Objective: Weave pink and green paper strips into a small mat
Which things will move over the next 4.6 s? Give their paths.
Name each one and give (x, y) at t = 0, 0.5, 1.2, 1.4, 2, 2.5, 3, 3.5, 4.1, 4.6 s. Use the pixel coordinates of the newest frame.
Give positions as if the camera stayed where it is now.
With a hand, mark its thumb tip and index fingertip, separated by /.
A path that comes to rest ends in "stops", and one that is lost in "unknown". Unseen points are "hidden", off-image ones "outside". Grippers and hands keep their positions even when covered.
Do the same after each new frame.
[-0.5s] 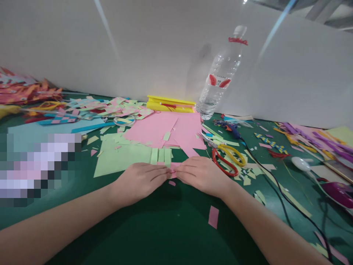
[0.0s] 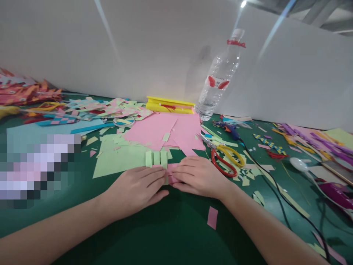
left hand: (169, 189)/(169, 180) (165, 180)/(171, 164) (156, 165)/(166, 156) (148, 160)/(165, 157) (151, 162)/(164, 160) (152, 177)/(147, 160) (151, 185)/(149, 169) (151, 184)/(150, 169) (151, 186)/(151, 173) (155, 186)/(166, 171)
right hand: (173, 183)/(173, 178) (171, 184)/(169, 173) (172, 181)/(168, 168) (170, 181)/(167, 172) (170, 182)/(169, 177) (170, 182)/(166, 168) (168, 188)/(167, 173) (168, 189)/(168, 171) (168, 189)/(167, 169) (170, 186)/(170, 171)

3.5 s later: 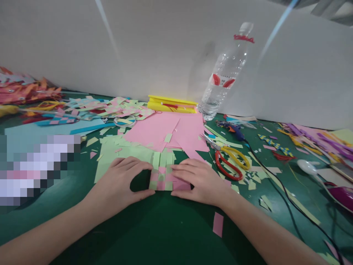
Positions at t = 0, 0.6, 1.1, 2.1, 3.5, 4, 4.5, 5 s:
blue hot glue gun: (234, 129) (234, 129) (234, 129) (234, 129) (234, 129) (234, 127) (233, 126) (244, 125)
left hand: (153, 188)/(152, 171) (154, 190)/(153, 176) (158, 191)/(169, 175) (161, 195)/(170, 176) (161, 217)/(179, 189) (158, 194)/(171, 179) (158, 185)/(163, 183) (171, 184)/(174, 184)
right hand: (172, 194)/(171, 175) (171, 194)/(171, 172) (173, 190)/(174, 175) (173, 187)/(173, 172) (196, 157)/(203, 169) (232, 131)/(245, 130) (231, 129)/(243, 129) (242, 134)/(251, 130)

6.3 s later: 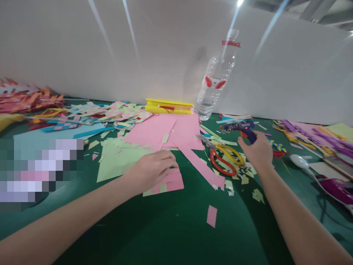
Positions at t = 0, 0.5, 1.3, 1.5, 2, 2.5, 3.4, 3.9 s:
blue hot glue gun: (241, 127) (238, 129) (239, 129) (239, 129) (237, 128) (214, 132) (183, 153) (183, 154)
left hand: (170, 164)/(176, 170) (166, 171)/(183, 176) (167, 170)/(180, 176) (167, 168)/(178, 176) (169, 171)/(166, 177) (144, 174)/(149, 183) (148, 176)/(149, 182) (149, 177)/(149, 183)
right hand: (239, 138)/(250, 132) (236, 139)/(247, 132) (236, 139)/(247, 132) (236, 139)/(246, 132) (235, 139)/(245, 131) (215, 143)/(221, 131) (195, 162)/(193, 150) (196, 163)/(193, 150)

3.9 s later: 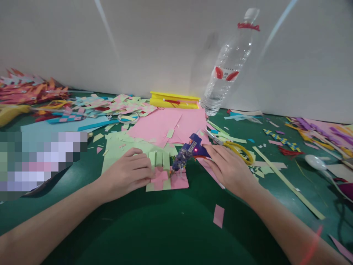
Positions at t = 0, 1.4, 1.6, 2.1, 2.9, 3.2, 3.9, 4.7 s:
blue hot glue gun: (190, 150) (190, 150) (194, 147) (245, 118) (239, 123) stops
scissors with red and yellow handles: (236, 151) (236, 151) (236, 151) (236, 151) (236, 151) (236, 151) (237, 144) (210, 169)
left hand: (154, 173)/(153, 179) (153, 173)/(154, 180) (153, 173)/(154, 180) (154, 169)/(165, 158) (154, 172)/(159, 176) (153, 173)/(157, 176) (154, 174)/(158, 176) (158, 183)/(167, 180)
right hand: (203, 160)/(201, 147) (204, 162)/(205, 146) (204, 161)/(207, 143) (242, 132)/(257, 120) (237, 127)/(247, 128) (229, 130)/(237, 131) (233, 148)/(240, 144) (208, 161)/(216, 167)

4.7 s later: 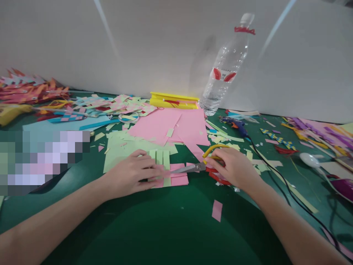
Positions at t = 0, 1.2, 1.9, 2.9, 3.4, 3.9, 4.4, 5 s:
blue hot glue gun: (236, 124) (236, 124) (236, 124) (236, 124) (236, 124) (234, 123) (232, 123) (234, 112)
scissors with red and yellow handles: (208, 165) (208, 165) (206, 166) (218, 149) (232, 150) stops
left hand: (159, 179)/(167, 177) (159, 179)/(166, 178) (158, 179)/(167, 178) (158, 160)/(161, 153) (168, 160)/(166, 149) (163, 157)/(163, 157) (164, 160)/(169, 161) (156, 174)/(159, 176)
right hand: (207, 158)/(214, 164) (206, 158)/(214, 164) (204, 159)/(210, 164) (220, 150)/(226, 145) (236, 138)/(239, 139) (234, 129)/(239, 123) (229, 126)/(244, 125) (232, 120)/(243, 112)

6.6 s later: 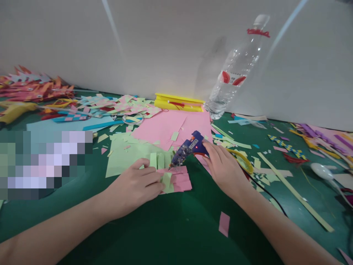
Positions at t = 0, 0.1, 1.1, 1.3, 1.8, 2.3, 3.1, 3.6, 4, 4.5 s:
blue hot glue gun: (191, 146) (191, 146) (192, 145) (201, 138) (249, 124) (243, 125) (248, 133) stops
left hand: (162, 182)/(158, 191) (162, 182)/(157, 192) (163, 182)/(158, 191) (163, 184)/(158, 192) (164, 184)/(162, 189) (163, 184)/(159, 191) (164, 183)/(161, 190) (163, 182)/(162, 189) (165, 182)/(171, 170) (166, 182)/(167, 180)
right hand: (203, 157)/(200, 143) (204, 156)/(200, 143) (201, 156)/(204, 143) (206, 152)/(211, 137) (245, 131)/(258, 127) (236, 128)/(246, 119) (184, 184)/(177, 177) stops

